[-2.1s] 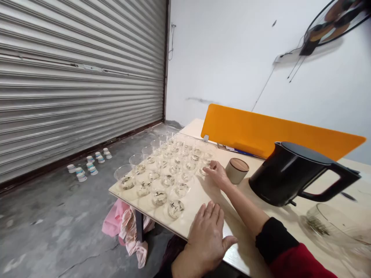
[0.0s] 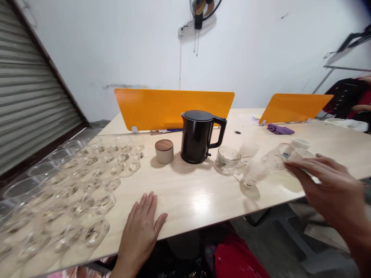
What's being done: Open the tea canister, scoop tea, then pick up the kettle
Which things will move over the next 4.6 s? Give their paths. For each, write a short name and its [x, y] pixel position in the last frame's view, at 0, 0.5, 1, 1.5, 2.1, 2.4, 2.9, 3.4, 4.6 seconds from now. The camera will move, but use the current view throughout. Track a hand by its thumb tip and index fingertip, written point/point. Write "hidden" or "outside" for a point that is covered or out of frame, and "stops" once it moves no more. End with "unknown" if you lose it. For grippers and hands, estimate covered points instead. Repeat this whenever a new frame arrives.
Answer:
clear plastic cup: [276, 158] [177, 180] [162, 176] stops
beige tea canister: [165, 153] [165, 153] [165, 153] [165, 153] [164, 148] [170, 142] [174, 198] [170, 199] [173, 201]
round wooden canister lid: [164, 145] [164, 145] [164, 145] [164, 145] [163, 141] [175, 134] [178, 190] [169, 195] [200, 188]
left hand: [164, 212]/[158, 195] [166, 210]/[157, 193] [166, 210]/[157, 193] [166, 209]/[157, 192] [166, 209]/[157, 192] [166, 209]/[157, 191] [181, 215]/[162, 184] [181, 208]/[165, 182] [179, 212]/[162, 187]
right hand: [290, 167]/[286, 162] [184, 176]/[180, 177] [161, 182]/[161, 176] [171, 148]/[171, 139] [157, 146]/[161, 136] [167, 142]/[173, 120] [172, 202]/[171, 175] [162, 203]/[163, 179] [218, 175]/[223, 160]

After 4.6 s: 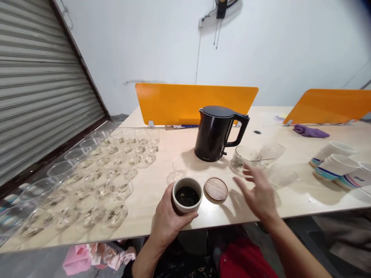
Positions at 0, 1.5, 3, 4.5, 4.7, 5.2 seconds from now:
long gold spoon: [259, 161] [232, 168] [205, 154] [248, 156] [247, 159] [250, 157]
right hand: [237, 177]/[242, 162] [248, 177]/[243, 169] [223, 152]/[223, 147] [263, 157]/[255, 154] [258, 157]/[254, 158] [255, 166]/[255, 151]

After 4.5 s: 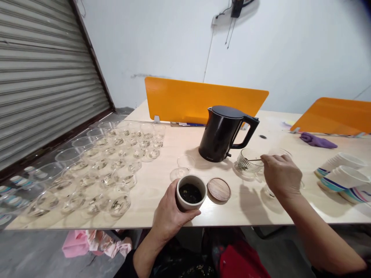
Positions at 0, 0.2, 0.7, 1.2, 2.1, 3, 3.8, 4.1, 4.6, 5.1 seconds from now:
beige tea canister: [190, 195] [191, 195] [191, 194] [191, 195] [186, 194] [195, 136] [184, 145] stops
round wooden canister lid: [219, 189] [219, 189] [219, 189] [216, 189] [188, 188] [199, 127] [185, 138] stops
left hand: [196, 208]/[182, 179] [198, 209]/[182, 179] [198, 209]/[182, 179] [199, 209]/[182, 179] [199, 208]/[183, 177] [199, 208]/[184, 178] [198, 204]/[186, 180] [198, 204]/[186, 181] [187, 194]/[181, 176] [179, 191]/[175, 175]
right hand: [270, 162]/[262, 158] [265, 162]/[260, 163] [262, 170]/[264, 155] [213, 197]/[213, 177] [184, 203]/[182, 175] [192, 135]/[195, 117] [181, 145]/[180, 132] [182, 146]/[180, 132] [196, 149]/[194, 139] [182, 170]/[184, 155]

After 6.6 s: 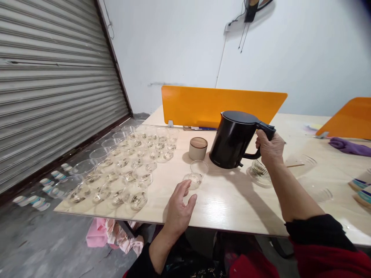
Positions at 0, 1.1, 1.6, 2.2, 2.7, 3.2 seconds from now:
black electric kettle: [233, 140] [262, 189] [261, 195] [250, 193] [247, 195] [246, 193]
left hand: [194, 194]/[193, 181] [258, 210]/[240, 174] [265, 214]/[244, 181] [255, 208]/[241, 182] [251, 207]/[239, 182] [247, 205]/[238, 182]

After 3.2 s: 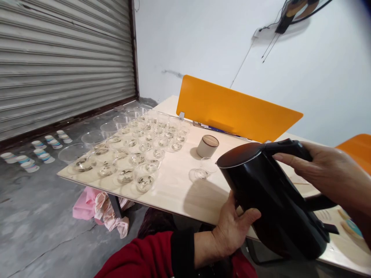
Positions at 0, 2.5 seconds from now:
black electric kettle: [271, 199] [261, 171]
left hand: [265, 211]/[251, 188] [244, 211]/[230, 180]
right hand: [272, 153]/[279, 156] [306, 160]/[310, 172]

